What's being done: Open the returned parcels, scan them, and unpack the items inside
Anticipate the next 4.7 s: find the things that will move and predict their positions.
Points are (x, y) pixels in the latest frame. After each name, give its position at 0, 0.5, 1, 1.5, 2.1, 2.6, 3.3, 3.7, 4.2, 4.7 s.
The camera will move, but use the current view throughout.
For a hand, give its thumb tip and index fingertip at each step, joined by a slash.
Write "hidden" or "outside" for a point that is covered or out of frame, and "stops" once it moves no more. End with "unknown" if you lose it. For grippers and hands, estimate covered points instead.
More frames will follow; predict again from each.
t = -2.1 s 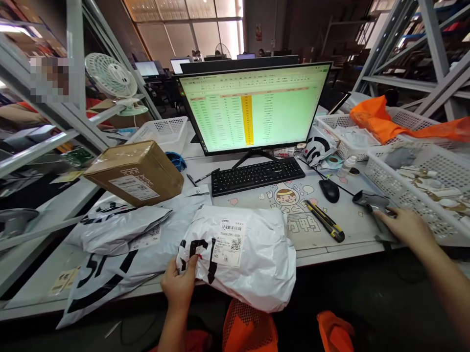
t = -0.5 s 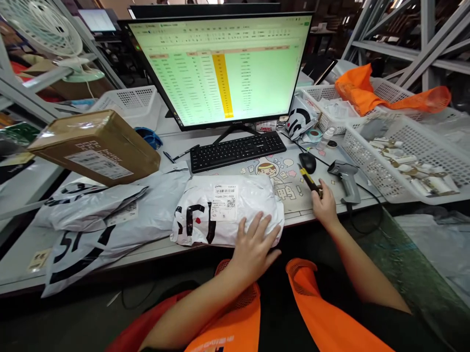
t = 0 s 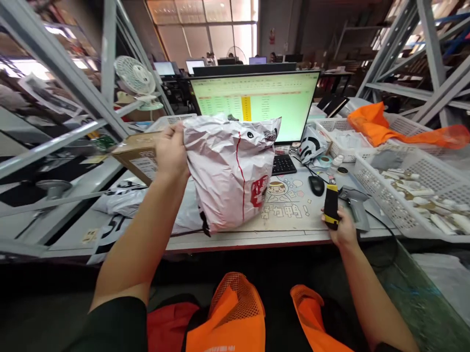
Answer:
large white plastic mailer with red stripe: (229, 174) (234, 197) (224, 196) (224, 197) (224, 197) (228, 205) (225, 197) (224, 208) (226, 204) (220, 214)
yellow and black utility knife: (331, 205) (302, 173) (262, 126) (260, 167) (251, 169) (250, 184) (285, 191) (301, 196) stops
left hand: (183, 119)/(185, 132) (217, 169)/(207, 162) (199, 170)/(197, 155) (211, 160)/(207, 168) (208, 163)/(207, 170) (226, 174)/(216, 190) (235, 157)/(225, 167) (234, 169)/(221, 175) (220, 157)/(216, 156) (228, 194)/(222, 192)

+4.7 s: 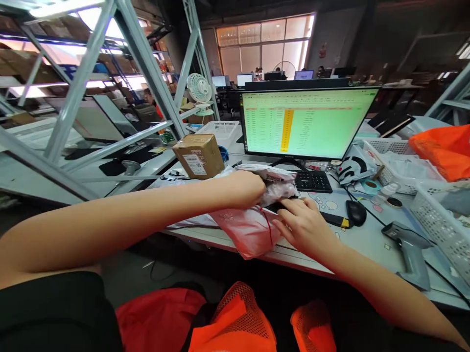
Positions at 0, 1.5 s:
large white plastic mailer with red stripe: (250, 217) (251, 232)
left hand: (260, 199)/(254, 196) (242, 201)/(227, 210)
right hand: (276, 218)/(279, 217) (265, 228)/(261, 225)

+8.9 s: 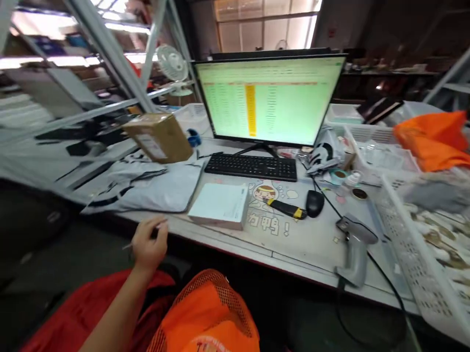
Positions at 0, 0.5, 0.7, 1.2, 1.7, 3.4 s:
small white product box: (220, 204) (219, 208) (224, 224) (187, 215) (189, 200) (206, 207)
left hand: (168, 226)/(169, 222) (204, 217)/(203, 201) (205, 234)/(200, 208) (174, 226)/(157, 209) (175, 216)/(166, 201) (186, 229)/(178, 208)

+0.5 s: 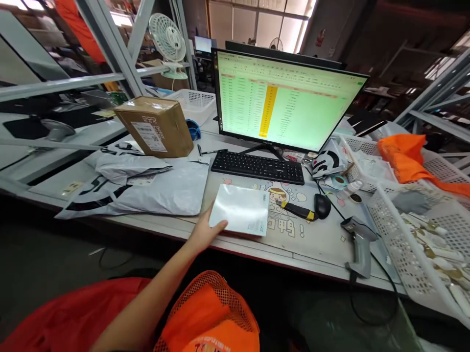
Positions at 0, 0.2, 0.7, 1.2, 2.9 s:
small white product box: (240, 210) (250, 227) (218, 220) (205, 202) (223, 209)
left hand: (226, 220)/(218, 202) (227, 237)/(219, 210) (196, 231)/(186, 215) (191, 219)/(174, 202) (201, 232)/(190, 210)

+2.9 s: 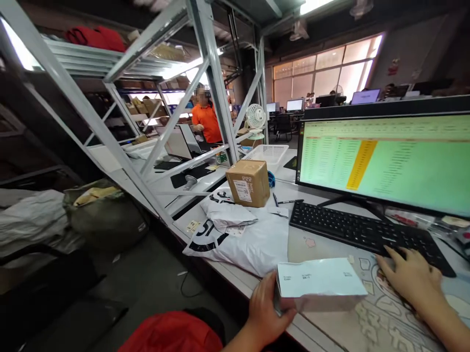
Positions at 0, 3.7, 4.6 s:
small white plastic mailer with red stripe: (231, 215) hidden (342, 267)

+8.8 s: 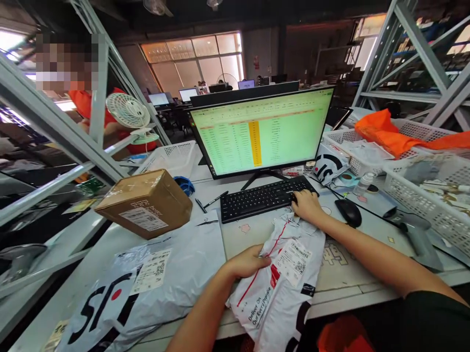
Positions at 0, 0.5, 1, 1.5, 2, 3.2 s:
yellow and black utility knife: (330, 227) (328, 228) (326, 228) (339, 219) (356, 206) (349, 214)
small white plastic mailer with red stripe: (283, 279) (282, 278) (270, 285) (269, 265) (310, 262) (306, 268)
left hand: (274, 264)/(281, 254) (270, 245)/(268, 255) (265, 239)/(264, 243) (263, 218)/(258, 221) (330, 307)/(318, 294) (303, 283)/(294, 255)
right hand: (293, 201)/(294, 197) (309, 209)/(307, 205) (328, 231)/(326, 223) (338, 224)/(331, 216) (358, 216)/(349, 211) (343, 215)/(342, 212)

